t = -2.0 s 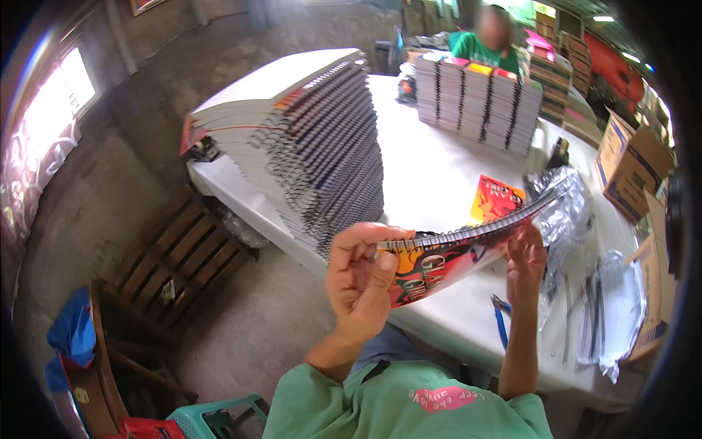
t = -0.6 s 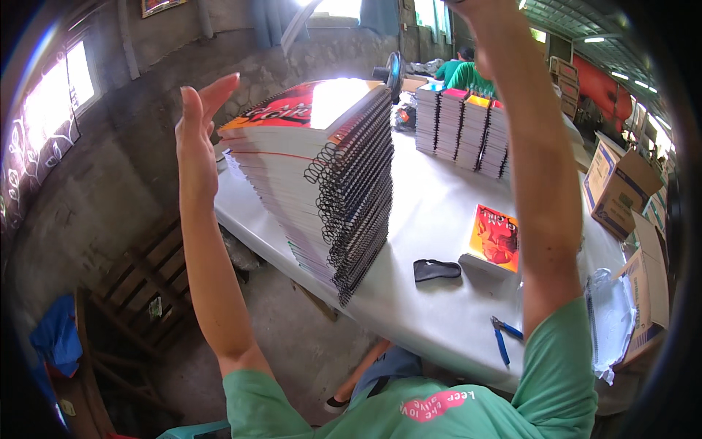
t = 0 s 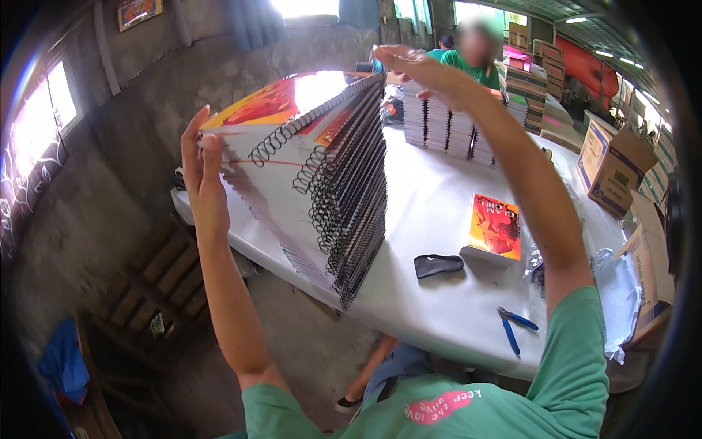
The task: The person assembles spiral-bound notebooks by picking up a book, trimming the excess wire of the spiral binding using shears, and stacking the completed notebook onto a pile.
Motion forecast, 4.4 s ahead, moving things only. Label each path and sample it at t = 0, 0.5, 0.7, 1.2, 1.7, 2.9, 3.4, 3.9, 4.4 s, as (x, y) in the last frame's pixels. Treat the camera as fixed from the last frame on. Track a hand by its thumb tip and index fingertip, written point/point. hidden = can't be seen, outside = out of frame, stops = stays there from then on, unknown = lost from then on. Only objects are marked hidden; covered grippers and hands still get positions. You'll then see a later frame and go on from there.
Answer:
red and yellow notebook: (496, 226) (496, 226) (496, 226) (493, 224) (500, 214) (471, 307) (469, 308) (459, 307) (455, 306)
left hand: (207, 134)/(207, 113) (198, 143)/(205, 125) (127, 201)/(140, 159) (476, 246)/(453, 225) (481, 243)/(460, 209) (482, 327)/(474, 300) (505, 328)/(491, 305) (503, 326)/(497, 310) (503, 321)/(506, 304)
right hand: (373, 57)/(381, 56) (361, 45)/(348, 61) (412, 62)/(398, 67) (498, 231)/(507, 240) (514, 211)/(522, 203) (599, 265)/(596, 249) (532, 327)/(530, 311) (522, 319)/(521, 312) (507, 330)/(512, 318)

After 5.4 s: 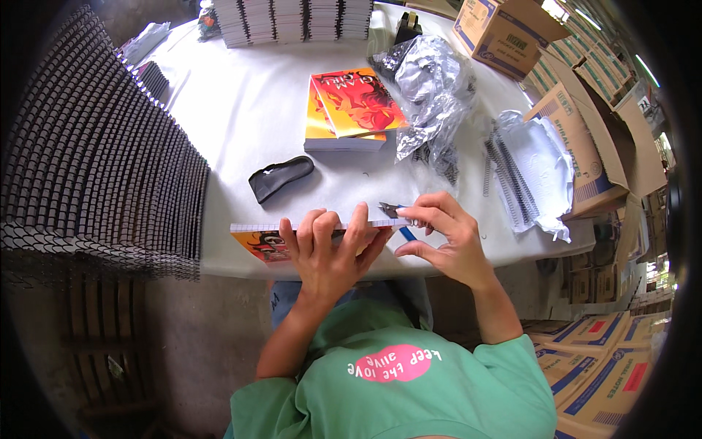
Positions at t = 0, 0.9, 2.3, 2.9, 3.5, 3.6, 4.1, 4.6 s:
red and yellow notebook: (313, 238) (292, 242) (285, 232) (300, 227) (312, 221) (306, 220) (317, 217) (312, 218)
black rubber pad: (281, 178) (281, 178) (356, 200) (324, 183) (296, 175) (352, 187) (286, 183) (341, 93)
black spiral wire coil: (433, 226) (430, 261) (410, 246) (367, 204) (356, 208) (349, 209) (346, 204) (325, 195)
left hand: (383, 231)/(361, 207) (360, 259)/(344, 241) (374, 252)/(312, 208) (338, 224)/(286, 203) (320, 213)/(261, 189) (321, 211)/(262, 186) (309, 211)/(241, 187) (270, 194)/(248, 190)
right hand: (406, 236)/(409, 212) (374, 205)/(344, 184) (370, 202)/(356, 203) (353, 189)/(339, 183) (319, 180)/(308, 172) (321, 183)/(308, 177) (296, 176)/(274, 167) (363, 108)/(347, 89)

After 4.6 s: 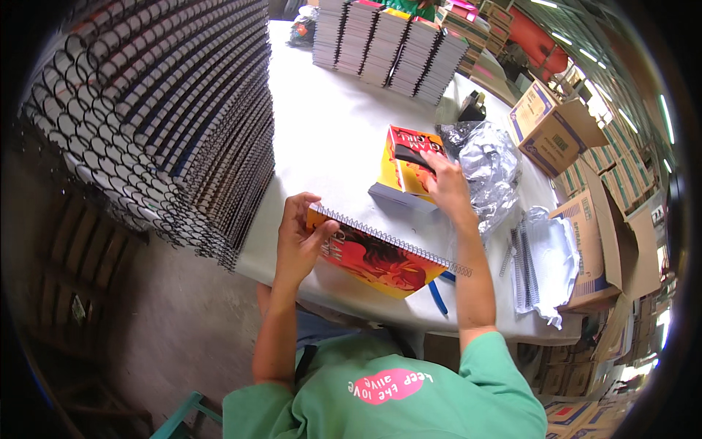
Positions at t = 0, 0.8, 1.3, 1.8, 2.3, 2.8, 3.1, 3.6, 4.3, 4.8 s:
red and yellow notebook: (375, 256) (364, 216) (349, 212) (360, 216) (493, 216) outside (122, 4) outside stops
black rubber pad: (415, 155) (431, 168) stops
blue-handled wire cutters: (440, 289) (470, 277) (367, 265) (402, 272) (432, 284) stops
black spiral wire coil: (389, 239) (371, 209) (358, 202) (357, 196) (498, 149) (281, 28) (178, 16) outside stops
left hand: (341, 222)/(320, 211) (339, 232)/(327, 216) (327, 241)/(323, 226) (294, 225)/(275, 202) (436, 252)/(451, 179) unknown
right hand: (429, 174)/(422, 153) (458, 287)/(470, 262) (361, 292)/(356, 260) (397, 293)/(398, 263) (502, 201)/(505, 171) outside outside (429, 101)/(434, 93) (419, 175)/(437, 177) (440, 159)/(452, 146)

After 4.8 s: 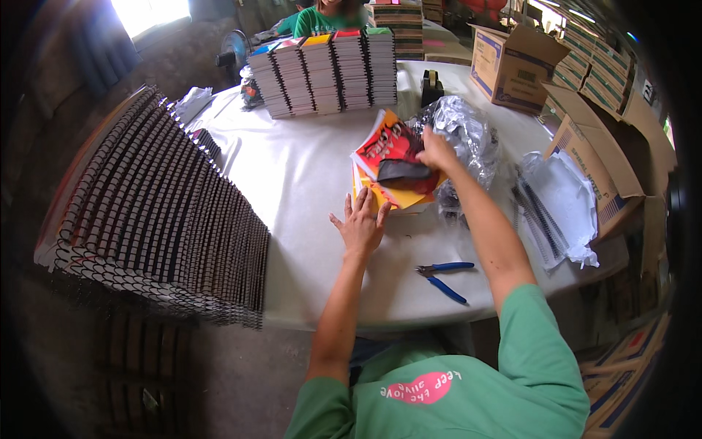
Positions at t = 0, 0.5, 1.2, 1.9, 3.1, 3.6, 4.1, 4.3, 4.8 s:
red and yellow notebook: (395, 159) (348, 248) (354, 286) (371, 277) (360, 277) (361, 275) (359, 279) (356, 276) (352, 278)
black rubber pad: (404, 172) (413, 190) stops
black spiral wire coil: hidden hidden hidden hidden (453, 259) (451, 270) (465, 261) (456, 258) (467, 295)
left hand: (390, 206)/(367, 190) (321, 255)/(300, 236) (331, 305)/(313, 286) (401, 280)/(397, 272) (433, 277)/(419, 255) (433, 278)/(420, 263) (424, 281)/(401, 265) (423, 278)/(399, 270) (423, 291)/(399, 281)
right hand: (415, 154)/(422, 137) (397, 229)/(392, 214) (393, 292)/(397, 269) (516, 180)/(524, 173) (444, 267)/(439, 258) (452, 274)/(442, 262) (451, 273)/(442, 258) (450, 267)/(430, 262) (429, 188)/(408, 172)

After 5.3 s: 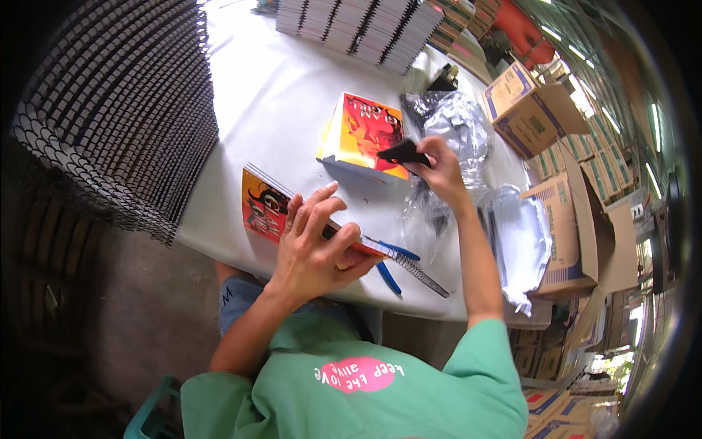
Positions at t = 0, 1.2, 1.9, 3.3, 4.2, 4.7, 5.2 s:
red and yellow notebook: (302, 219) (298, 221) (308, 223) (305, 218) (297, 215) (289, 223) (311, 266)
black rubber pad: (404, 154) (379, 236) (416, 223) (291, 154) stops
black spiral wire coil: (418, 273) (406, 277) (412, 256) (400, 230) (352, 210) (354, 221) (375, 285)
left hand: (374, 257)/(350, 240) (370, 262)/(345, 241) (337, 228)/(308, 202) (330, 227)/(314, 213) (327, 220)/(313, 210) (327, 227)/(313, 217) (308, 268)/(284, 239)
right hand: (413, 168)/(423, 149) (397, 248)/(382, 240) (412, 226)/(402, 212) (396, 186)/(398, 154) (346, 213)/(341, 206) (342, 218)/(345, 219) (314, 165)/(303, 138)

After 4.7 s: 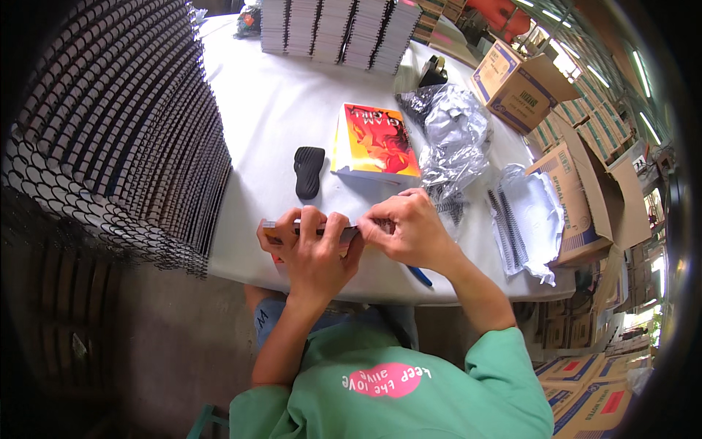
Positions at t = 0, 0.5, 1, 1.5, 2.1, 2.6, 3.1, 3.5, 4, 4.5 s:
red and yellow notebook: (318, 237) (347, 274) (346, 268) (355, 266) (345, 260) (356, 252) (352, 258) (349, 253) (317, 190) (329, 187)
black rubber pad: (308, 171) (305, 172) (305, 192) (373, 244) (358, 246) (367, 200) (311, 236) (336, 145) (401, 149) (401, 149)
blue-handled wire cutters: (418, 274) (418, 274) (418, 274) (418, 274) (418, 274) (418, 274) (418, 274) (418, 274) (412, 260) (370, 245)
black spiral wire coil: (378, 224) (410, 280) (408, 265) (411, 260) (406, 263) (387, 244) (377, 247) (359, 236) (323, 185) (334, 181)
left hand: (354, 234)/(340, 227) (344, 276)/(317, 253) (356, 272)/(314, 253) (360, 267)/(313, 251) (333, 253)/(305, 235) (339, 245)/(289, 214) (330, 245)/(273, 208) (302, 216)/(275, 216) (286, 225)/(278, 209) (294, 232)/(291, 207)
right hand: (367, 224)/(370, 224) (327, 177)/(312, 154) (308, 200)/(293, 151) (384, 240)/(365, 237) (362, 228)/(345, 218) (357, 216)/(338, 205) (335, 217)/(309, 205) (364, 157)/(349, 141) (405, 272)/(411, 248) (337, 275)/(328, 238)

